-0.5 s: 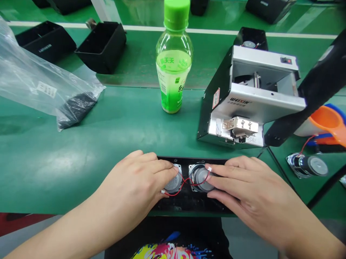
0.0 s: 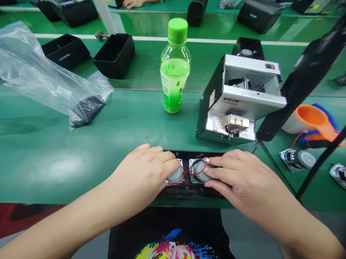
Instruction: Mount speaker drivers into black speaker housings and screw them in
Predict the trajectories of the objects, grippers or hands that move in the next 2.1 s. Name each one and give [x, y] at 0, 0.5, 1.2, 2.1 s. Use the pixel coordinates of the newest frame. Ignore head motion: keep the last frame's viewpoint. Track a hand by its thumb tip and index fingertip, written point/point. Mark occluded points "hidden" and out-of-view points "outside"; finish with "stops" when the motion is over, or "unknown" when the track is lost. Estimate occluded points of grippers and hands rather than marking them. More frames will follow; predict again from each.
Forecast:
left hand: [168, 175]/[176, 169] [178, 178]/[188, 170] [168, 181]/[178, 165] [166, 180]/[178, 163]
right hand: [209, 180]/[205, 172] [241, 168]/[238, 160] [209, 180]/[205, 172] [209, 179]/[202, 170]

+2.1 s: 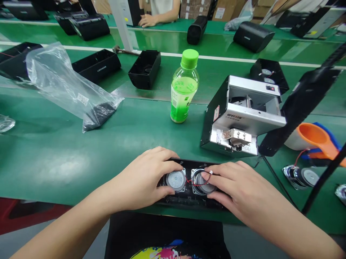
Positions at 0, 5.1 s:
left hand: [170, 188]/[182, 171] [204, 195]/[200, 177]

